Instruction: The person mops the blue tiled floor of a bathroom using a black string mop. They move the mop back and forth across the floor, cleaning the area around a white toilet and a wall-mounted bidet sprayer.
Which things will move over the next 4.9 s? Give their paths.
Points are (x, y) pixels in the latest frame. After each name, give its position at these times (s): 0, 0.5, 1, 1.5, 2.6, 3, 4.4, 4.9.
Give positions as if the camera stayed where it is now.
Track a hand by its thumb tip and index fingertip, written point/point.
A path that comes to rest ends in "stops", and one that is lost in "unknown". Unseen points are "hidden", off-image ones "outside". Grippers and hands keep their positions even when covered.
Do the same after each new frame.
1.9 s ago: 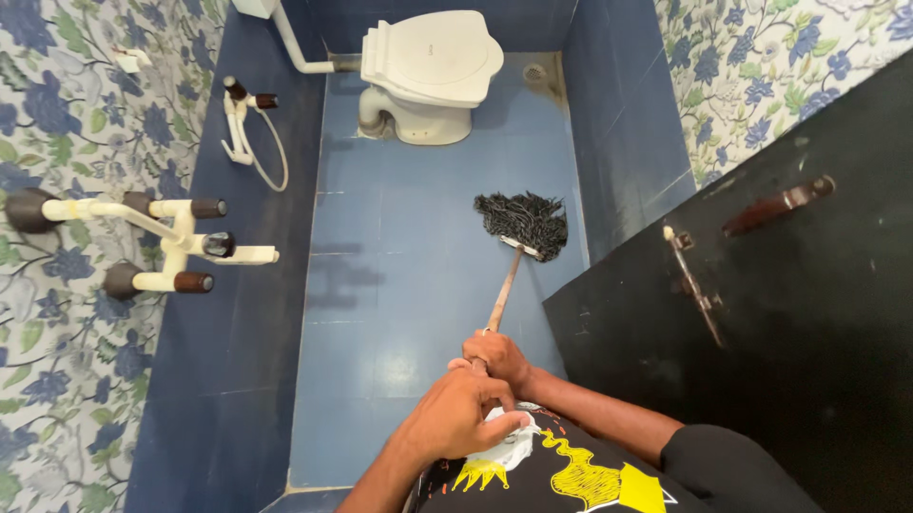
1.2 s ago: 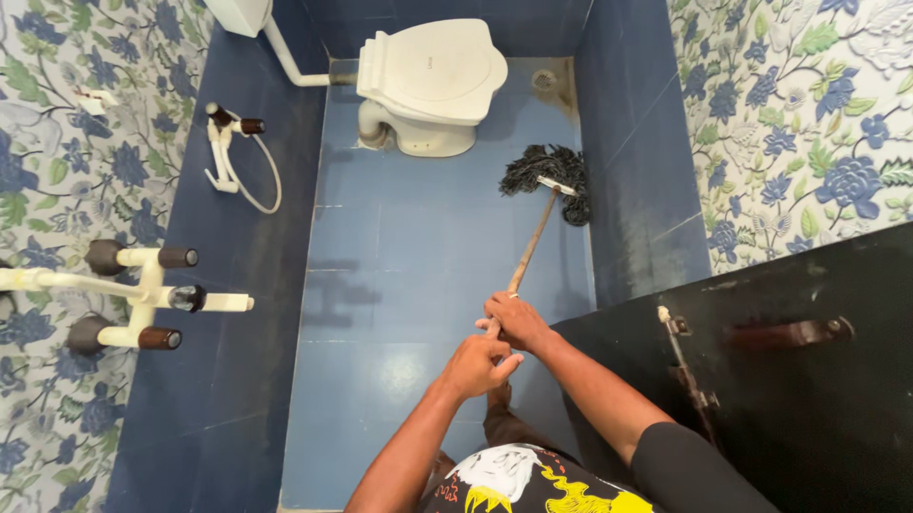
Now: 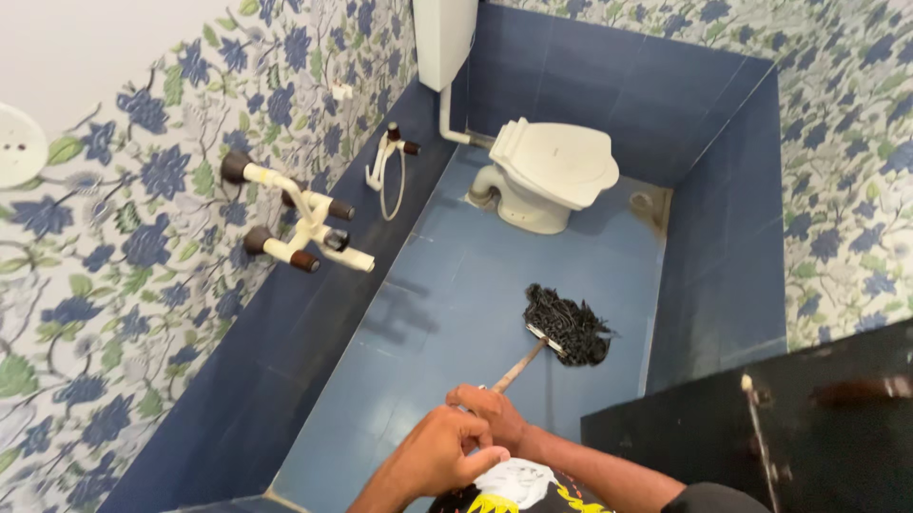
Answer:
black string mop with wooden handle: (545, 339) (617, 226) (640, 227) (605, 317) (642, 247) (650, 243) (661, 231) (670, 219)
left hand: (500, 457)/(477, 461) (583, 350)/(570, 352) (635, 351)/(639, 336) (653, 499)/(635, 480) (719, 419)/(702, 419) (744, 411)/(727, 412) (745, 367)/(728, 371) (752, 358)/(736, 362)
right hand: (460, 427)/(453, 407) (545, 333)/(546, 322) (603, 323)/(602, 311) (584, 423)/(578, 400) (630, 366)/(640, 366) (650, 368)/(654, 359) (654, 340)/(673, 343) (657, 333)/(677, 335)

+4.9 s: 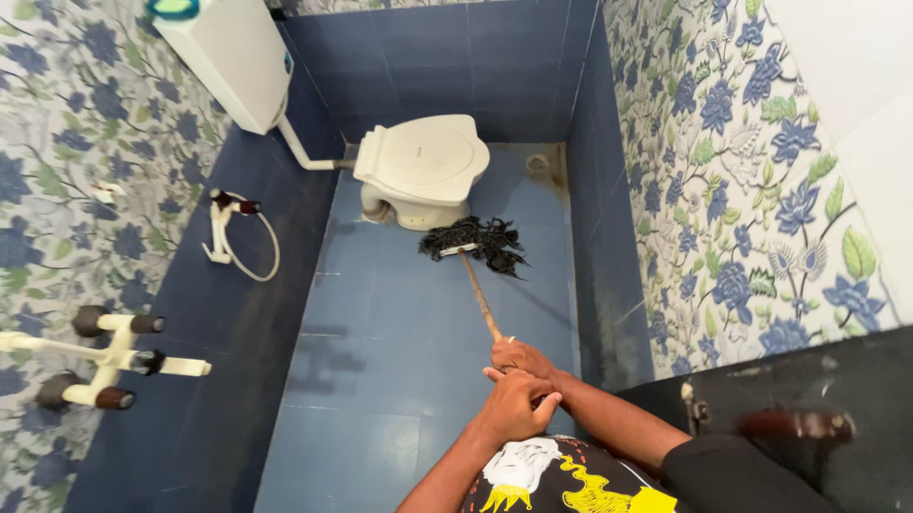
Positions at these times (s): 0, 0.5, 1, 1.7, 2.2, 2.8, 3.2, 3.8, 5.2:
black string mop with wooden handle: (461, 251) (420, 336) (393, 291) (406, 268) (324, 460) (322, 363) (356, 286) (309, 460) (313, 360)
left hand: (556, 397)/(545, 403) (505, 502)/(502, 496) (453, 469)/(458, 464) (484, 422)/(473, 423) outside outside (467, 465)/(455, 467) outside outside
right hand: (488, 374)/(510, 369) (442, 450)/(468, 440) (415, 428)/(437, 419) (427, 388)/(443, 381) outside outside (430, 422)/(432, 414) outside outside/(367, 503)

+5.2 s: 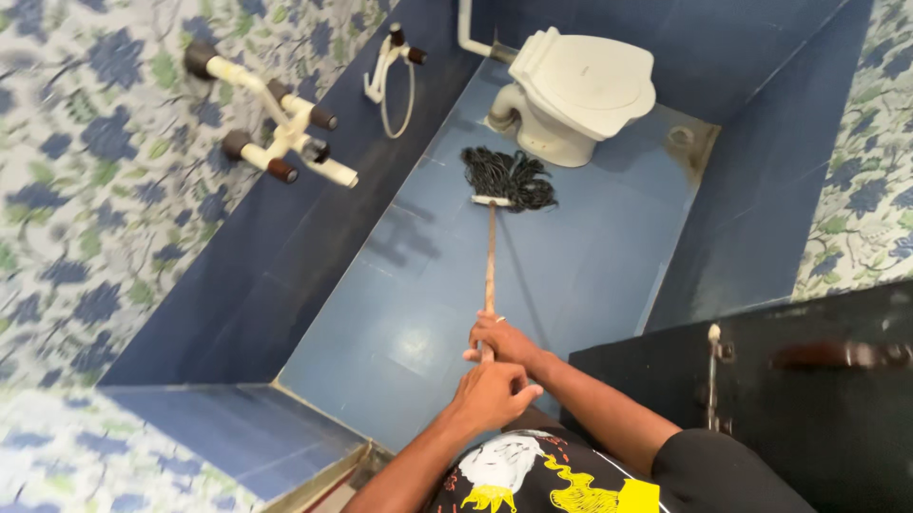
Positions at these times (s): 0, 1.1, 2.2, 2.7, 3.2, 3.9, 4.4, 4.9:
black string mop with wooden handle: (492, 202) (447, 158) (425, 251) (433, 250) (439, 116) (435, 135) (412, 142) (436, 66)
left hand: (538, 390)/(519, 395) (490, 324)/(480, 329) (417, 440)/(426, 444) (437, 428)/(440, 437) (473, 249)/(468, 255) (413, 274)/(409, 258) (367, 300)/(363, 287) (414, 215)/(405, 206)
right hand: (468, 359)/(479, 348) (440, 312)/(445, 303) (426, 425)/(416, 419) (439, 413)/(429, 410) (447, 267)/(447, 255) (419, 279)/(416, 264) (386, 302)/(389, 295) (413, 217)/(407, 207)

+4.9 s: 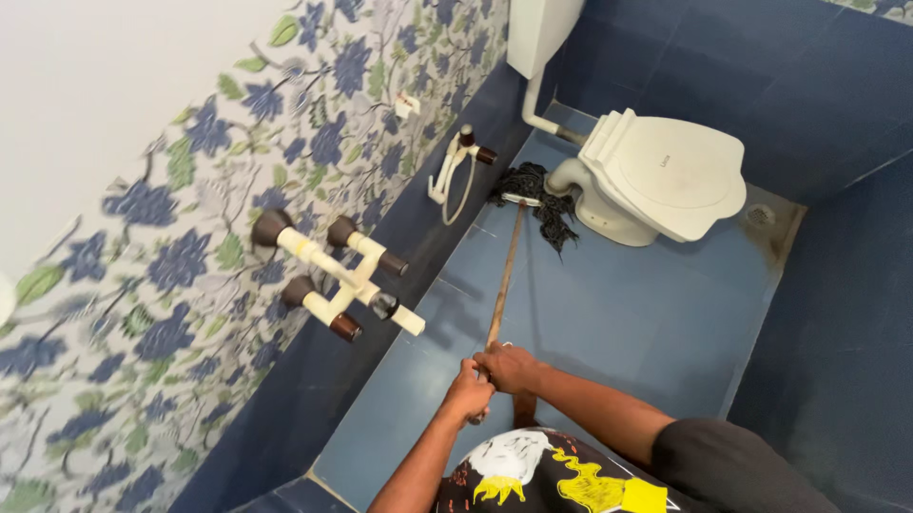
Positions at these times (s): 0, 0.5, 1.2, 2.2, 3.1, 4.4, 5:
black string mop with wooden handle: (522, 202) (519, 221) (514, 180) (545, 125) (515, 179) (528, 143) (515, 160)
left hand: (493, 388)/(480, 367) (495, 405)/(490, 374) (507, 371)/(500, 348) (526, 261)/(523, 245) (495, 349)/(501, 347) (537, 300)/(521, 297) (499, 356)/(480, 355)
right hand: (489, 385)/(480, 366) (472, 340)/(480, 341) (483, 310)/(489, 306) (530, 278)/(528, 251) (476, 329)/(483, 315) (510, 292)/(511, 276) (469, 331)/(467, 314)

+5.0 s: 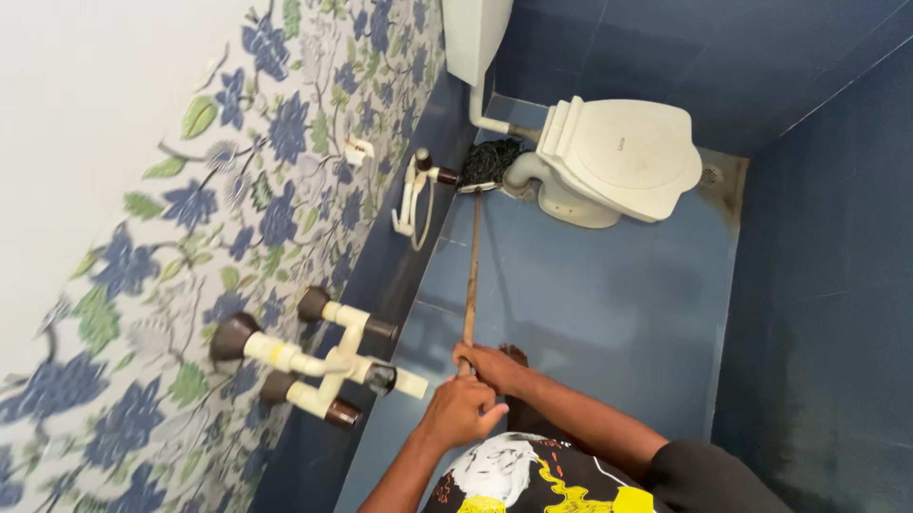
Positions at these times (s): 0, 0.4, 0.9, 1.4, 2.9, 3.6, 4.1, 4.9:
black string mop with wooden handle: (478, 190) (488, 142) (518, 87) (505, 138) (518, 92) (507, 270) (516, 465) (585, 482)
left hand: (505, 413)/(484, 415) (541, 346)/(525, 348) (577, 255)/(561, 247) (563, 332)/(542, 338) (584, 259)/(562, 268) (575, 498)/(550, 492) outside outside
right hand: (465, 378)/(459, 361) (477, 303)/(496, 302) (527, 217)/(523, 219) (515, 281)/(509, 287) (522, 239)/(524, 233) (497, 412)/(505, 405) outside outside

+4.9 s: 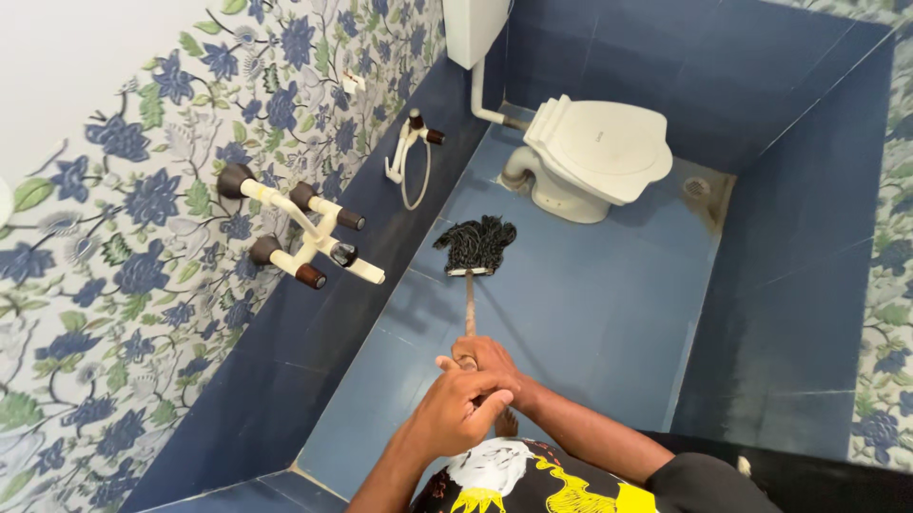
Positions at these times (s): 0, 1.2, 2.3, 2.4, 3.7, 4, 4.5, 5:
black string mop with wooden handle: (469, 272) (465, 390) (489, 422) (486, 428) (396, 485) (445, 396) (484, 274) (476, 272)
left hand: (506, 398)/(508, 397) outside outside outside outside outside (485, 403)/(481, 393) (471, 452)/(468, 436)
right hand: (441, 366)/(472, 365) (420, 496)/(428, 482) (449, 483)/(452, 478) (449, 501)/(447, 491) outside outside (462, 384)/(460, 376) (453, 398)/(456, 396)

